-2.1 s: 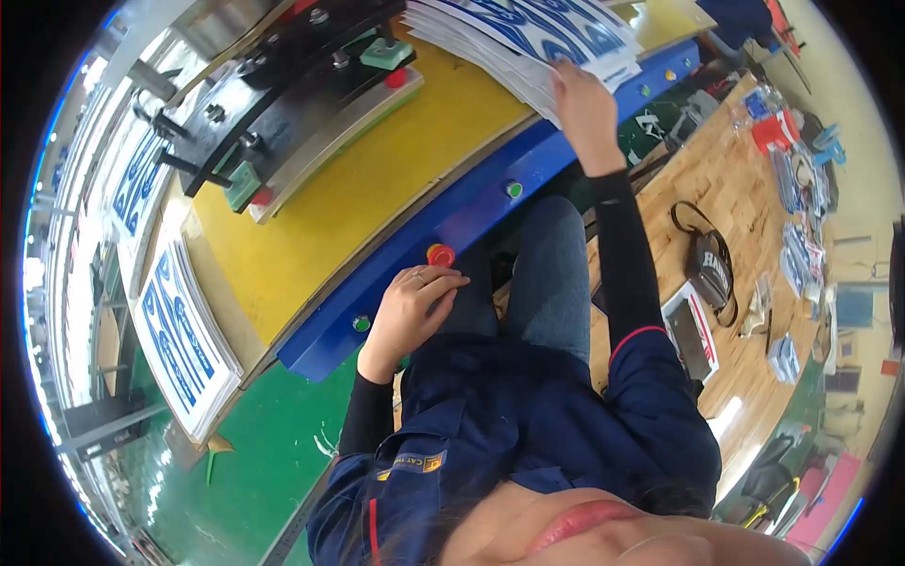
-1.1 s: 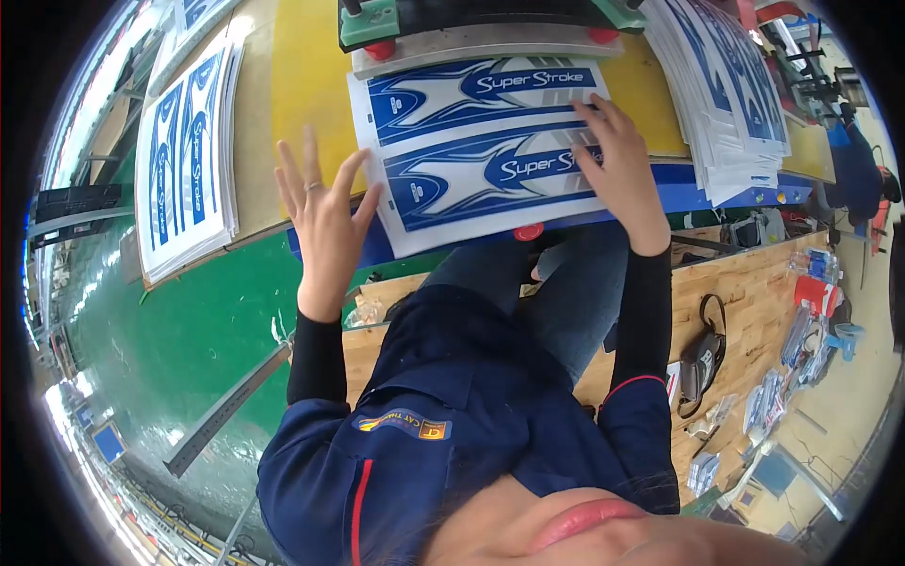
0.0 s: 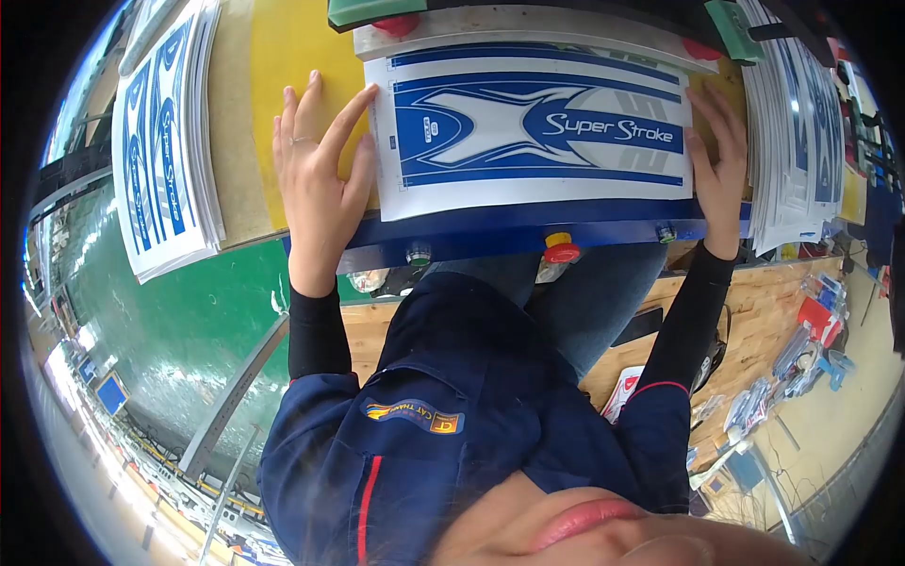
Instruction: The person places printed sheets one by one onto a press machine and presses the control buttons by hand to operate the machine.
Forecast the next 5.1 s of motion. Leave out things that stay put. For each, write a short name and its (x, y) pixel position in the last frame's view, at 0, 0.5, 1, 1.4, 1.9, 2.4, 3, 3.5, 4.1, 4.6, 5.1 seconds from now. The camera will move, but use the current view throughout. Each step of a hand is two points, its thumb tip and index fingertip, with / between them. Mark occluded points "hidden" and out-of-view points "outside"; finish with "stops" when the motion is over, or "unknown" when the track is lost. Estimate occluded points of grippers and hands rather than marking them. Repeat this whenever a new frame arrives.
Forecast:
blue and white SuperStroke printed sheet: (534, 82) (538, 74) (542, 72) (538, 71) (538, 70) (539, 70) (545, 70) (547, 74) (542, 73) (542, 72) (550, 71)

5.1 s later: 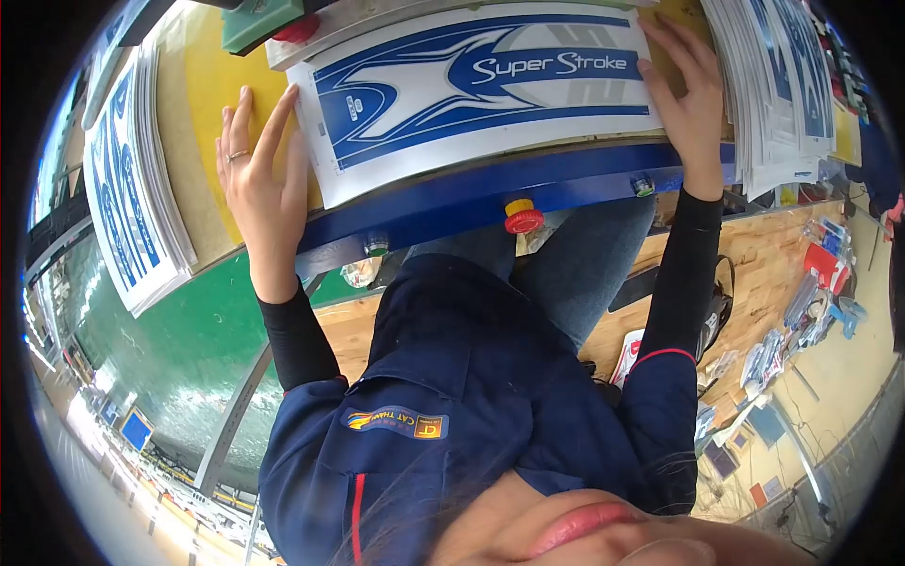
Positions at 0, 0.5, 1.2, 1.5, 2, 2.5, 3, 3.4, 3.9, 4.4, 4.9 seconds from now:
left hand: (295, 136)/(295, 92) (294, 138)/(295, 92) (370, 245)/(328, 179) (360, 239)/(307, 184) (237, 179)/(200, 160) outside outside outside outside outside (313, 250)/(318, 219)
right hand: (647, 67)/(649, 24) (648, 62)/(644, 23) (655, 185)/(681, 124) (660, 191)/(681, 139) outside outside outside outside outside outside (642, 169)/(661, 123)

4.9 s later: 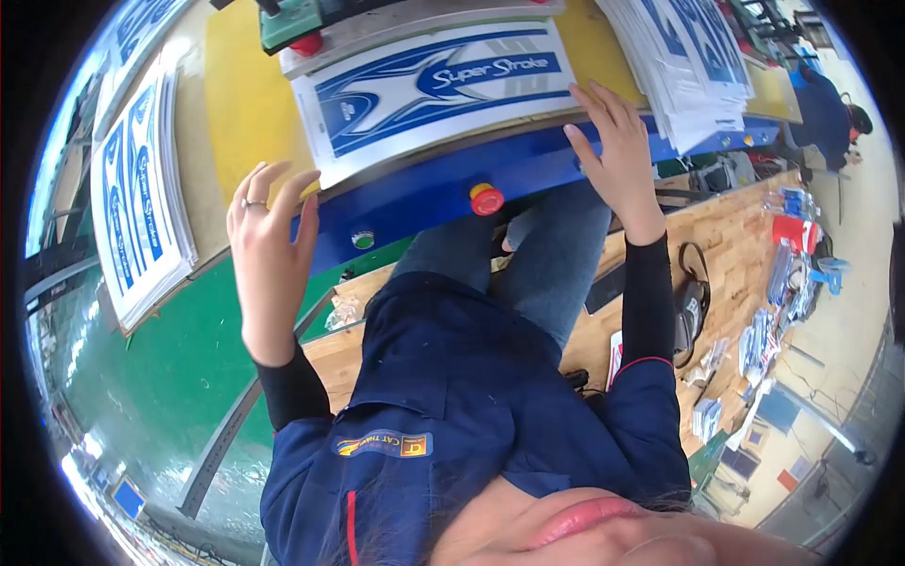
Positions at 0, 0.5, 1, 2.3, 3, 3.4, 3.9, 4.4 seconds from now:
blue and white SuperStroke printed sheet: (428, 54) (418, 50) (419, 36) (419, 48) (416, 49) (422, 56) (415, 50) (418, 49)
left hand: (313, 209)/(320, 179) (302, 204)/(313, 164) (314, 148)/(311, 99) stops
right hand: (568, 130)/(575, 93) (565, 122)/(563, 91) (551, 69)/(552, 34) (550, 57)/(548, 26) stops

